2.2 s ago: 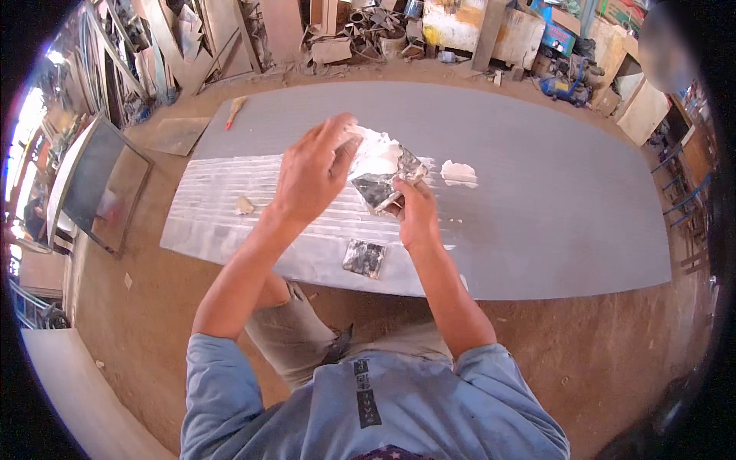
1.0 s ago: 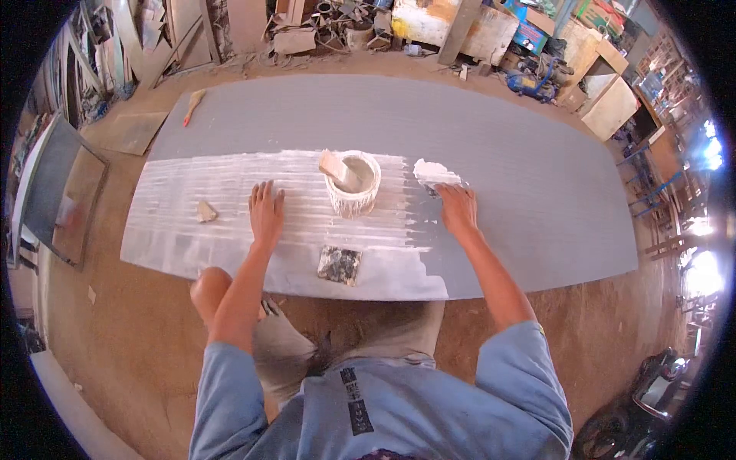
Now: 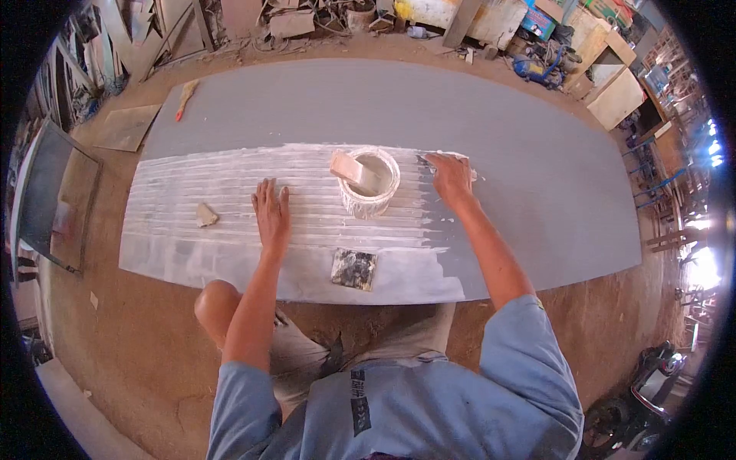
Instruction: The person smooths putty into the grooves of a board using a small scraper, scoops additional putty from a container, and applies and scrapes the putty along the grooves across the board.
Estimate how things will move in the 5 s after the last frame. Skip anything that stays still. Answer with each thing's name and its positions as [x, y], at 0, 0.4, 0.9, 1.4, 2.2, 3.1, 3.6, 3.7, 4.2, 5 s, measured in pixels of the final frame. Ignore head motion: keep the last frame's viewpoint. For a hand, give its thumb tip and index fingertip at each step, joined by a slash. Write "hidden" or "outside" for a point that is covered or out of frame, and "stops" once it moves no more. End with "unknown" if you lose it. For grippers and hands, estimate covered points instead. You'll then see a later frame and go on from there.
small putty-smeared metal scraper: [437, 164] [437, 189] [437, 227] [454, 254] [467, 170] [466, 260] [457, 267] [455, 269] [500, 225] [486, 173]
right hand: [441, 171]/[429, 157] [444, 198]/[430, 183] [448, 238]/[433, 224] [461, 266]/[445, 251] [474, 181]/[463, 165] [475, 279]/[463, 261] [462, 282]/[452, 261] [462, 287]/[453, 266] [507, 243]/[500, 221] [497, 185]/[484, 170]

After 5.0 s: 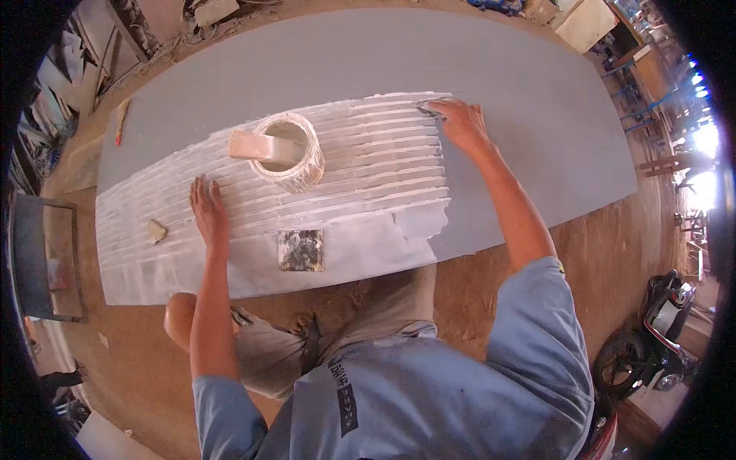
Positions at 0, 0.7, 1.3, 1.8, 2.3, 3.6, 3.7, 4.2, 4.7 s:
small putty-smeared metal scraper: [436, 109] [448, 175] [445, 127] [425, 99] [370, 105] [371, 145] [371, 147] [375, 170] [379, 196]
right hand: [452, 121]/[433, 106] [470, 196]/[447, 175] [465, 139]/[445, 119] [432, 109]/[412, 102] [378, 112]/[362, 104] [386, 153]/[369, 142] [385, 155]/[368, 144] [391, 175]/[371, 163] [394, 204]/[374, 190]

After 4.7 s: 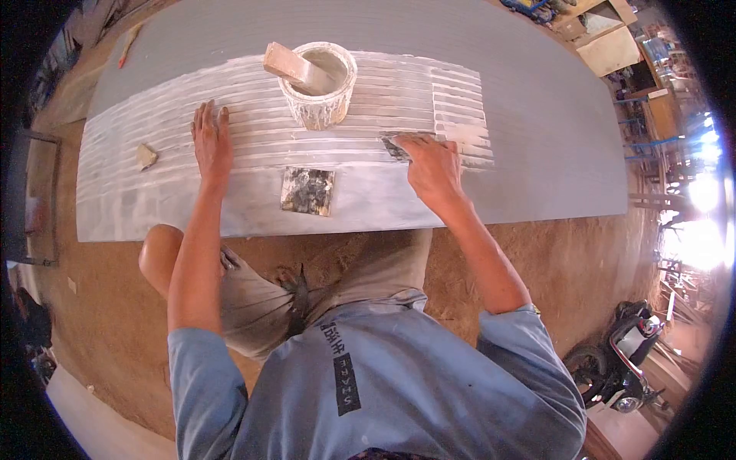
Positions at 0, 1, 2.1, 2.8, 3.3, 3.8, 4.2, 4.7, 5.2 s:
small putty-smeared metal scraper: [404, 146] [463, 189] [443, 94] [454, 170] [453, 178] [459, 218] [509, 217] [477, 82] [478, 105]
right hand: [419, 157]/[400, 140] [469, 201]/[450, 180] [458, 102]/[438, 90] [471, 181]/[450, 164] [465, 191]/[451, 171] [474, 236]/[457, 215] [524, 236]/[513, 211] [489, 93]/[476, 75] [490, 114]/[475, 97]

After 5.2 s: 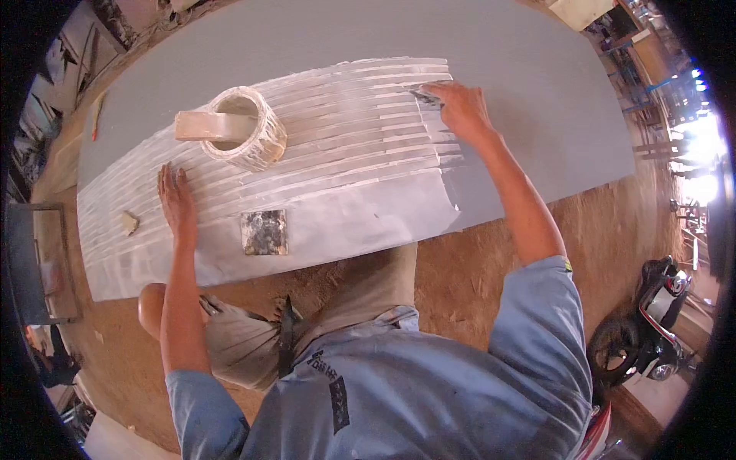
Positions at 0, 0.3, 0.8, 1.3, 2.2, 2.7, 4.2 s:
small putty-smeared metal scraper: [430, 97] [442, 131] [459, 200] [474, 229] [443, 214] [450, 70] [488, 184]
right hand: [446, 102]/[424, 88] [462, 145]/[439, 127] [479, 217]/[459, 195] [484, 250]/[473, 226] [449, 231]/[446, 206] [468, 79]/[447, 61] [510, 206]/[487, 181]

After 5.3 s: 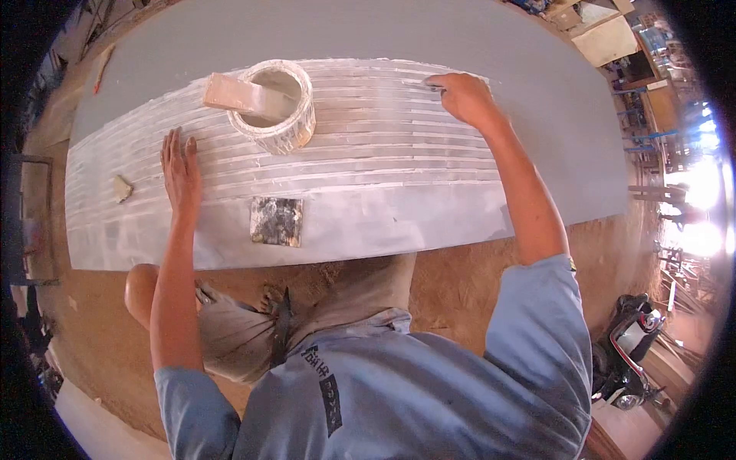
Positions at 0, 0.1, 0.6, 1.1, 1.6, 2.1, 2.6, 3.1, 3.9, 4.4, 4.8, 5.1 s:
small putty-smeared metal scraper: [440, 85] [442, 94] [442, 140] [445, 212] [376, 72] [373, 136] [457, 220] [413, 70] [468, 74] [479, 164] [516, 202] [502, 88]
right hand: [447, 93]/[429, 84] [449, 103]/[430, 93] [463, 152]/[441, 135] [467, 227]/[445, 203] [387, 83]/[369, 68] [393, 147]/[371, 130] [467, 235]/[449, 208] [437, 80]/[416, 67] [482, 81]/[466, 65] [500, 173]/[478, 152] [527, 222]/[508, 197] [513, 98]/[498, 82]

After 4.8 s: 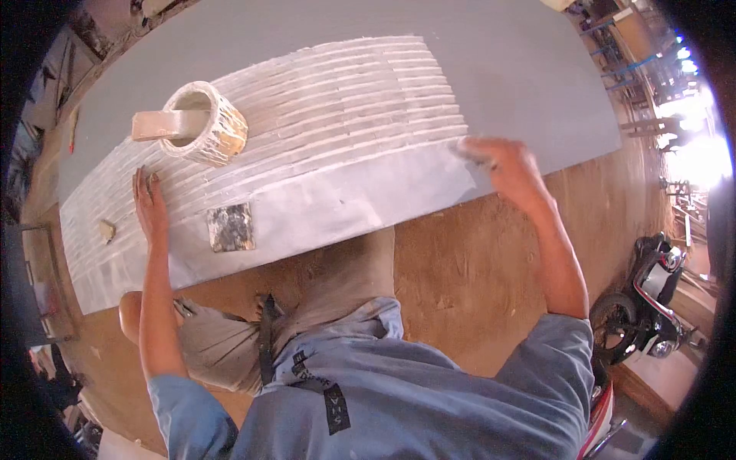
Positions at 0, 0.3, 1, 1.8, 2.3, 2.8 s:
small putty-smeared metal scraper: [473, 153] [435, 40] [418, 46] [430, 66] [428, 89] [433, 101]
right hand: [492, 172]/[463, 149] [449, 48]/[429, 36] [432, 55]/[412, 43] [441, 73]/[420, 63] [448, 98]/[427, 85] [456, 109]/[429, 92]

